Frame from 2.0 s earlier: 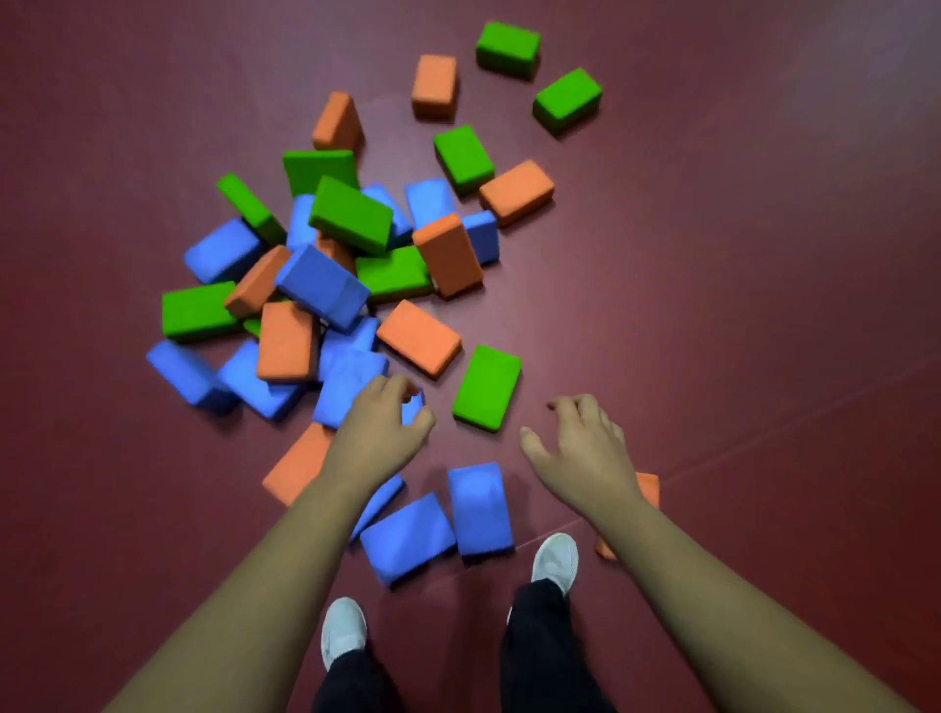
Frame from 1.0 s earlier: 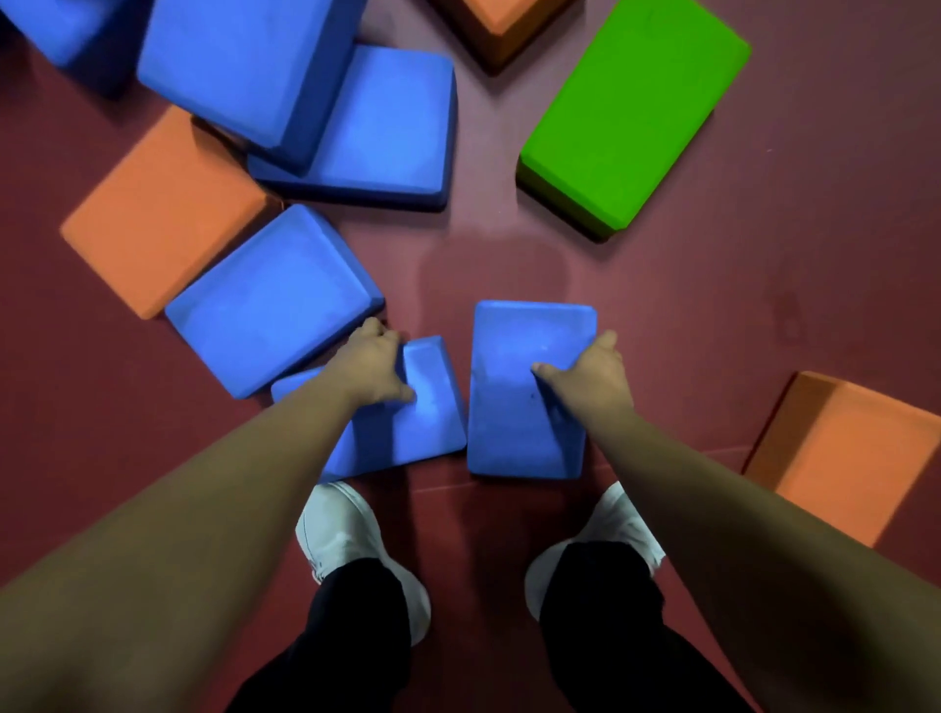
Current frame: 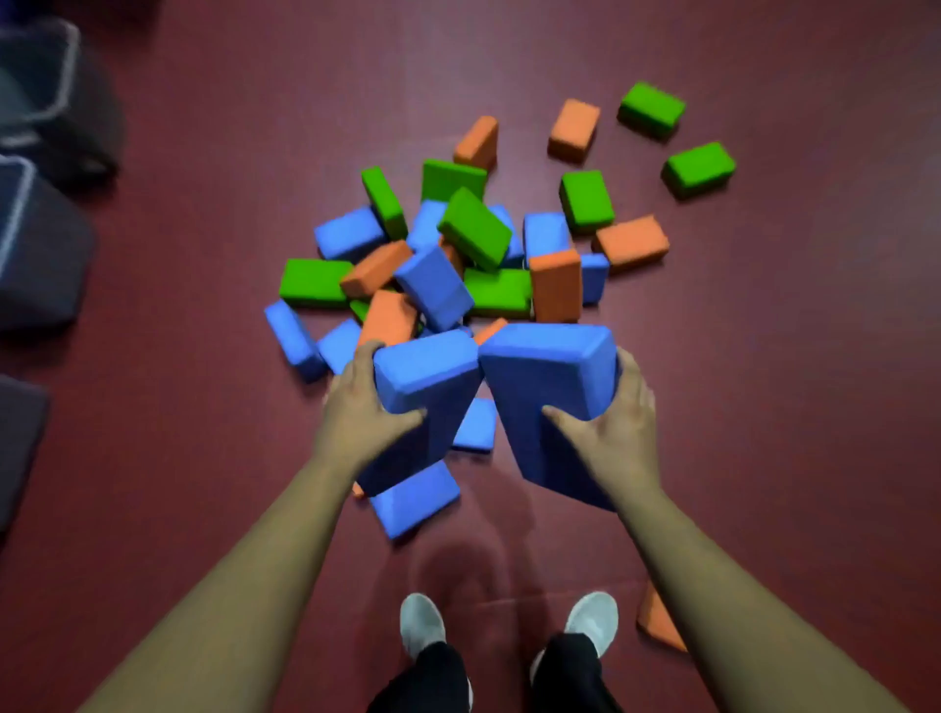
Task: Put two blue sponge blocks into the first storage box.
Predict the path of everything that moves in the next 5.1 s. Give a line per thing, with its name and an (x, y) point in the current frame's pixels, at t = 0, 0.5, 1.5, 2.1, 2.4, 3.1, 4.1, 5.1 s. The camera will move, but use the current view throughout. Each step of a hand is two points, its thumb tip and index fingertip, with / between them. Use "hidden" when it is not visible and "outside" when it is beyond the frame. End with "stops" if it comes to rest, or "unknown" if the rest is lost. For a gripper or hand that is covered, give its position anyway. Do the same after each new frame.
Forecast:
blue sponge block: (421, 404) outside hidden hidden hidden outside outside outside
blue sponge block: (551, 409) (303, 229) outside outside outside outside outside hidden
left hand: (425, 414)/(386, 351) outside unknown
right hand: (548, 413)/(611, 353) (319, 252)/(433, 30) unknown

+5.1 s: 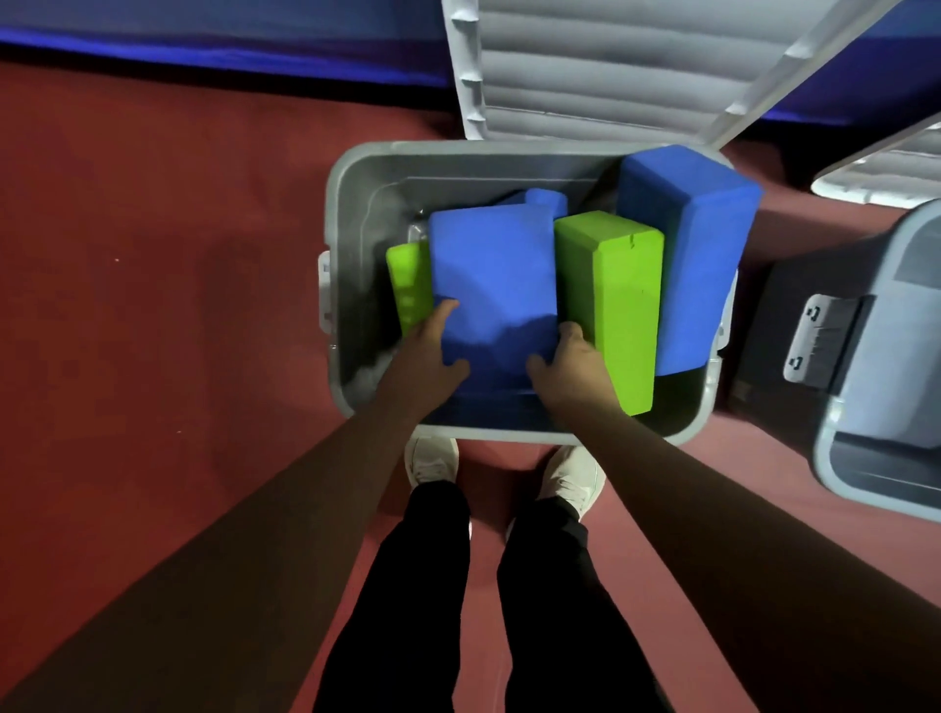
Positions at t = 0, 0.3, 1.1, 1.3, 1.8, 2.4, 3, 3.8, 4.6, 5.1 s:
left hand: (463, 363)/(453, 301) (424, 234)/(403, 187) unknown
right hand: (540, 357)/(558, 336) (668, 278)/(723, 234) unknown

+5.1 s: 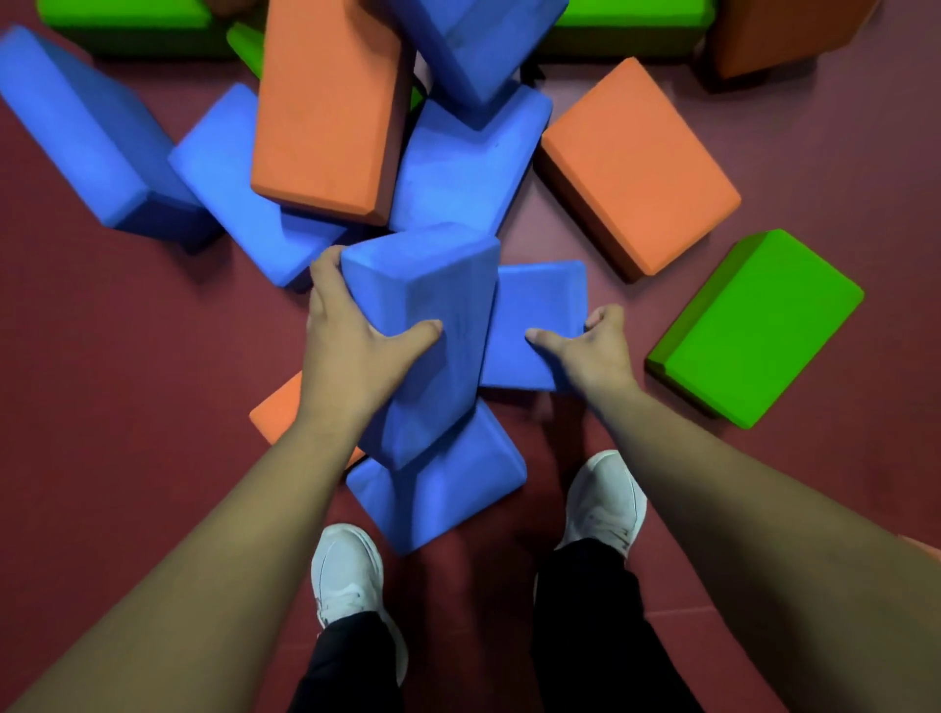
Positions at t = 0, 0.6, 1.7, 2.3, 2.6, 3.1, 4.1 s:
blue sponge block: (423, 338) hidden hidden hidden hidden hidden outside
blue sponge block: (529, 326) hidden hidden hidden hidden hidden outside

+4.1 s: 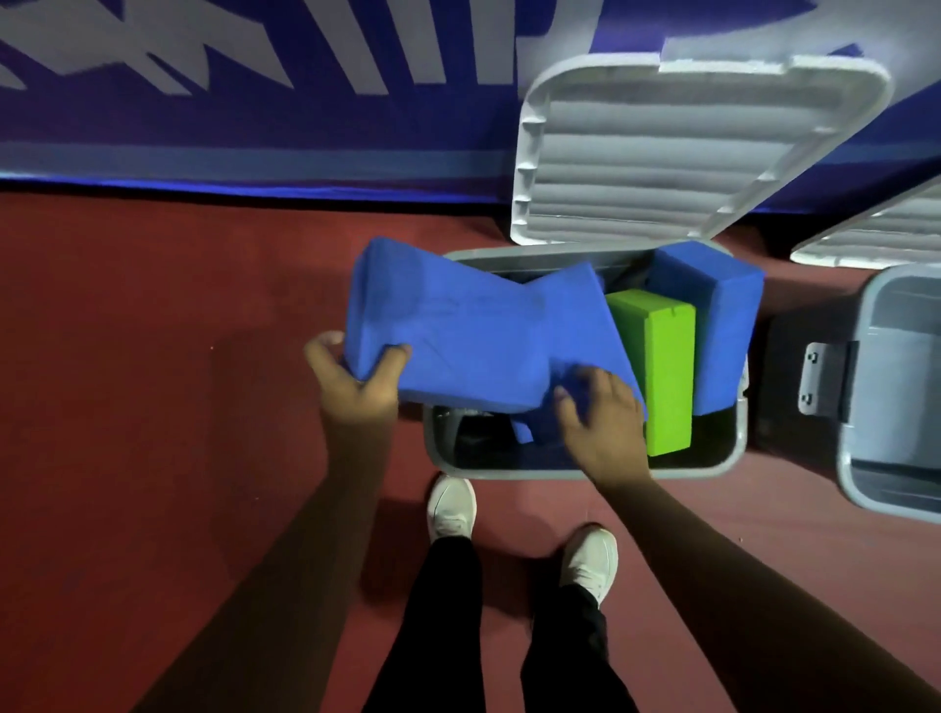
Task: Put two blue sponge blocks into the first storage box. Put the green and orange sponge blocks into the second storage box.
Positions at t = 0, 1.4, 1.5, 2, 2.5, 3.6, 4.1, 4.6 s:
blue sponge block: (445, 331) (469, 350) (473, 352) (463, 378) (463, 378) hidden hidden hidden
blue sponge block: (582, 345) (545, 355) (545, 355) (545, 355) (545, 355) hidden hidden hidden
left hand: (401, 347)/(358, 336) (471, 317)/(430, 299) (487, 302)/(452, 300) unknown
right hand: (559, 388)/(574, 384) (550, 364)/(565, 350) (576, 359)/(595, 340) unknown

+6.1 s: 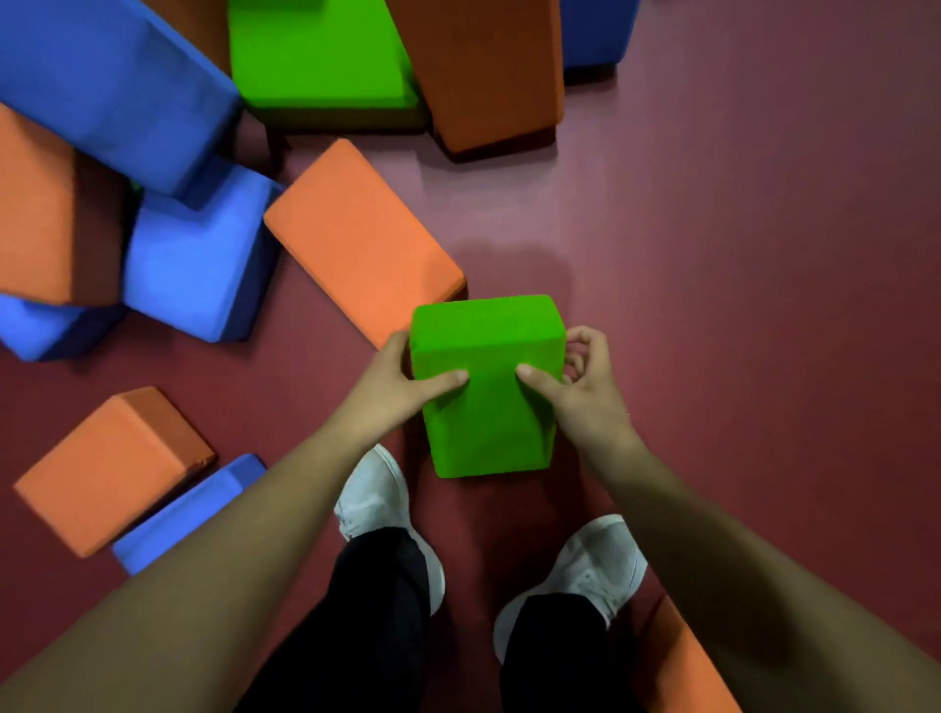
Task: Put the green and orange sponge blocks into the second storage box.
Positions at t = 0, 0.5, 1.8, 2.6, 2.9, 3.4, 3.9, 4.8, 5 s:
green sponge block: (488, 385) (216, 347) hidden hidden hidden hidden hidden hidden hidden
left hand: (467, 376)/(438, 338) (169, 396)/(90, 352) unknown
right hand: (520, 373)/(557, 344) (334, 279)/(391, 245) unknown

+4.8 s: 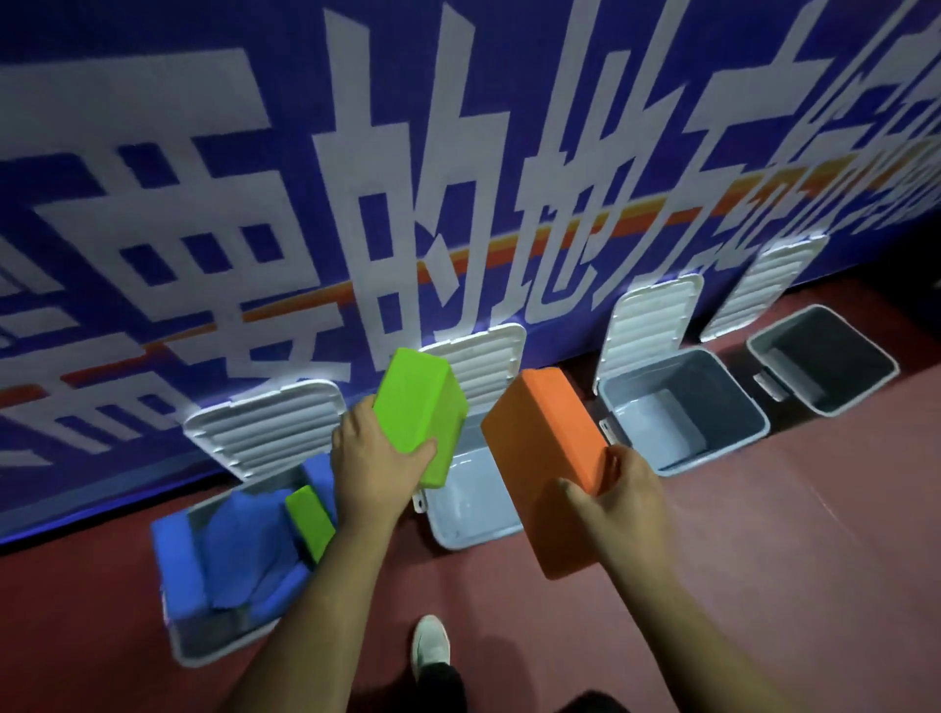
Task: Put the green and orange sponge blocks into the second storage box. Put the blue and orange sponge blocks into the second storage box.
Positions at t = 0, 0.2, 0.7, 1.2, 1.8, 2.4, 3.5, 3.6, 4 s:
green sponge block: (421, 413) (446, 389) (447, 463) (441, 473) (443, 472) (443, 485) (443, 485) hidden hidden
orange sponge block: (547, 468) (543, 437) (509, 465) (489, 482) (470, 467) (466, 476) (466, 476) hidden hidden
left hand: (429, 442)/(374, 405) (453, 392)/(409, 360) (464, 442)/(432, 439) (459, 460)/(434, 461) (448, 464)/(438, 447) (444, 359)/(435, 354) (800, 419)/(788, 387) outside unknown
right hand: (559, 483)/(601, 453) (545, 420)/(580, 403) (501, 419)/(514, 415) (476, 440)/(487, 440) (476, 451)/(479, 448) (498, 351)/(507, 345) outside outside unknown

